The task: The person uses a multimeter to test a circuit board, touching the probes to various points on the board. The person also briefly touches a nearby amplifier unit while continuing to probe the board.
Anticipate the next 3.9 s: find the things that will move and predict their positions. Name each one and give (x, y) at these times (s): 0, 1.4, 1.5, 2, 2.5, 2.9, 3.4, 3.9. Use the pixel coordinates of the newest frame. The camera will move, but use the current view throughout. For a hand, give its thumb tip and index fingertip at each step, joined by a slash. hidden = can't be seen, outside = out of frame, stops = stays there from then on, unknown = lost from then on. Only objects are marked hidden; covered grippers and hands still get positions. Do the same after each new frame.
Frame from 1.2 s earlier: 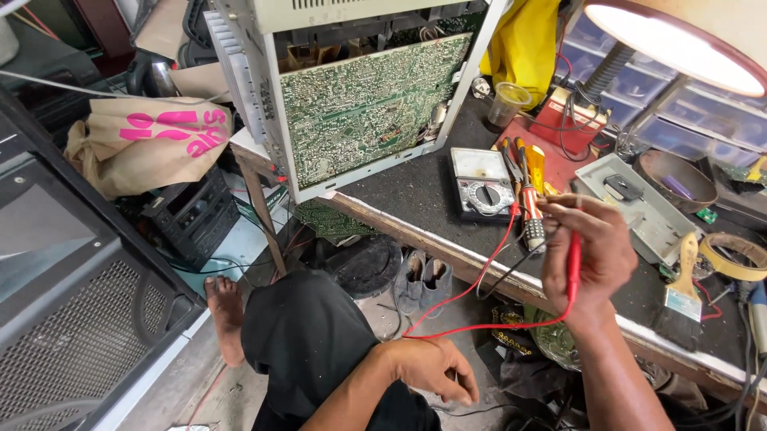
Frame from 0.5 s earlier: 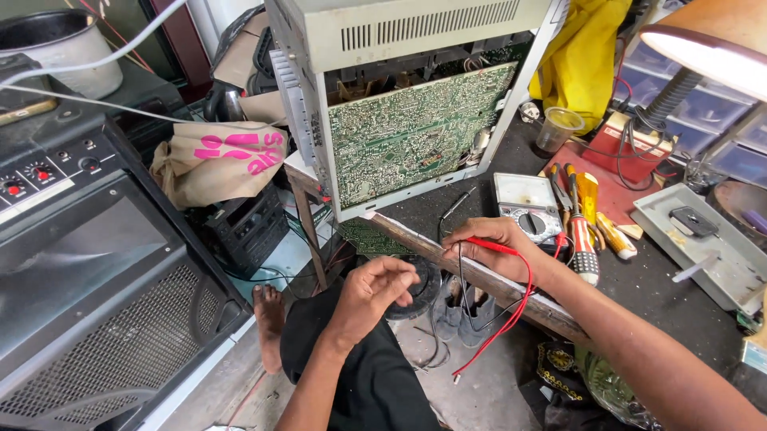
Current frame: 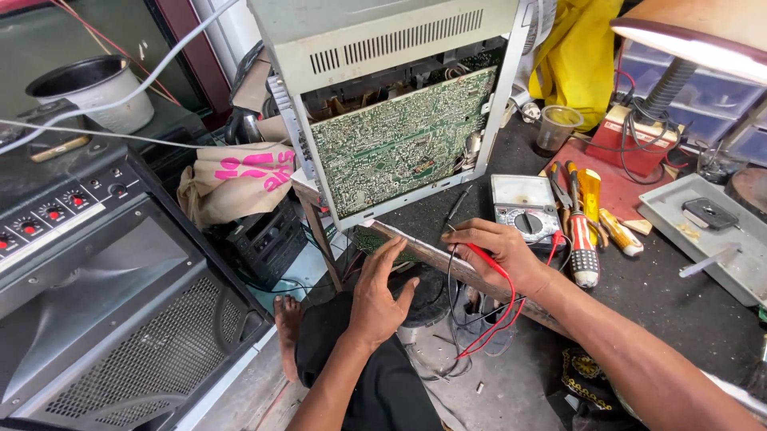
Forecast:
red multimeter probe with lead: (482, 255) (475, 257) (475, 259) (466, 259) stops
black multimeter probe with lead: (458, 204) (347, 264) (352, 263) (355, 263) (355, 303) stops
left hand: (414, 280)/(406, 241) (324, 269)/(335, 246) (325, 268)/(339, 243) (358, 268)/(375, 260) (363, 322)/(372, 310) stops
right hand: (452, 246)/(444, 244) (459, 255)/(455, 244) (458, 257)/(452, 249) (449, 266)/(443, 249) stops

